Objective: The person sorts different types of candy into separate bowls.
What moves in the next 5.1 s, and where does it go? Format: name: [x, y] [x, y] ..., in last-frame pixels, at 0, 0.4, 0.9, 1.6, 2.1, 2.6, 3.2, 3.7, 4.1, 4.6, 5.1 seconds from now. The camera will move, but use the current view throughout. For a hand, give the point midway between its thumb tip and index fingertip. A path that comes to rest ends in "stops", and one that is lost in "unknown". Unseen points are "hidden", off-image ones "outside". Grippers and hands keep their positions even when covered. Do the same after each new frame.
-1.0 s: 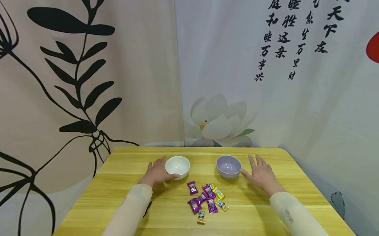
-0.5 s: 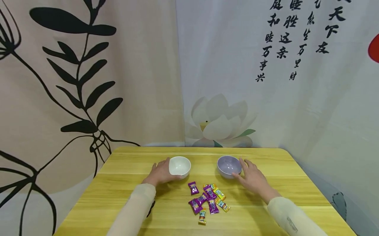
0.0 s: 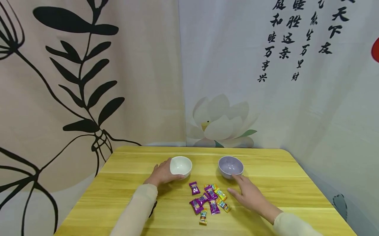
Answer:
yellow wrapped candy: [224, 206] [224, 206] [223, 205] [224, 206] [225, 198] [217, 186] [204, 171] [191, 163] [185, 159] [178, 164] [180, 172]
right hand: [226, 181] [220, 196] [219, 207] [221, 208] [224, 201] [214, 187] [202, 172] [190, 164] [183, 161] [177, 161] [182, 159]

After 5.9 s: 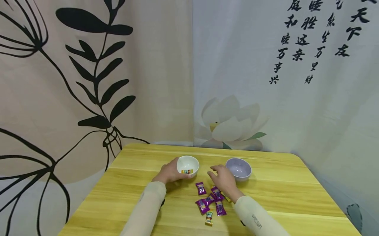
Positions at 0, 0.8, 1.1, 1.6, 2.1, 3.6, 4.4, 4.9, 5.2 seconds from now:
yellow wrapped candy: [228, 199] [228, 199] [228, 199] [227, 195] [227, 195] [220, 181] [209, 171] [199, 162] [194, 158]
right hand: [206, 170] [224, 192] [227, 196] [223, 198] [224, 197] [217, 183] [205, 172] [197, 163] [192, 160]

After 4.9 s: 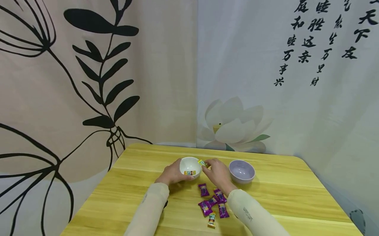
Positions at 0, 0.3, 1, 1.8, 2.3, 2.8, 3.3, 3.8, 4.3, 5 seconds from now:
yellow wrapped candy: [203, 163] [197, 159] [191, 156] [188, 173] stops
yellow wrapped candy: [211, 221] [211, 221] [211, 221] [211, 221] [211, 221] [211, 221] [211, 221] [204, 223] [201, 224] [203, 204]
right hand: [200, 165] [195, 161] [188, 157] [197, 158] [207, 172] [209, 197] [209, 211] [203, 219] [200, 223] [200, 206]

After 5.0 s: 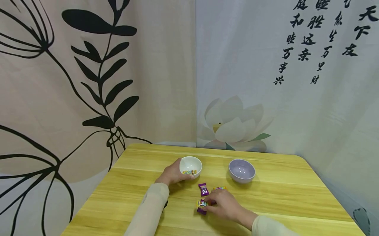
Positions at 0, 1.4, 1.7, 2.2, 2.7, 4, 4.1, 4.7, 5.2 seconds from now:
yellow wrapped candy: [203, 204] [198, 170] [196, 165] [193, 159] [190, 170] stops
right hand: [200, 205] [196, 172] [194, 168] [190, 161] [190, 158] [215, 180] [216, 182] [220, 189] [220, 190]

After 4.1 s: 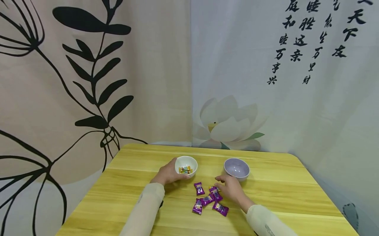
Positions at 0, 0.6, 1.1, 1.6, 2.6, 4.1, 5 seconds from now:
yellow wrapped candy: [217, 189] [217, 189] [215, 186] [216, 184] [206, 166] [185, 170] [185, 170]
right hand: [212, 181] [215, 188] [215, 189] [213, 184] [203, 164] [192, 155] [221, 154]

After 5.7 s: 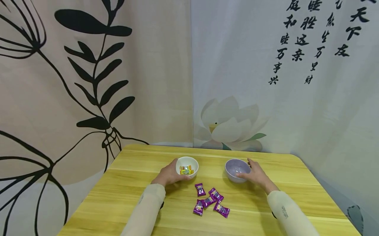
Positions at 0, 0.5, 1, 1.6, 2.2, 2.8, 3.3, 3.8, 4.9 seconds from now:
purple wrapped candy: [221, 210] [221, 210] [221, 210] [221, 210] [221, 210] [221, 210] [223, 211] [223, 212] [230, 164]
left hand: [182, 169] [182, 169] [180, 167] [180, 165] [209, 187] [216, 206] [217, 209] [216, 209] [225, 165]

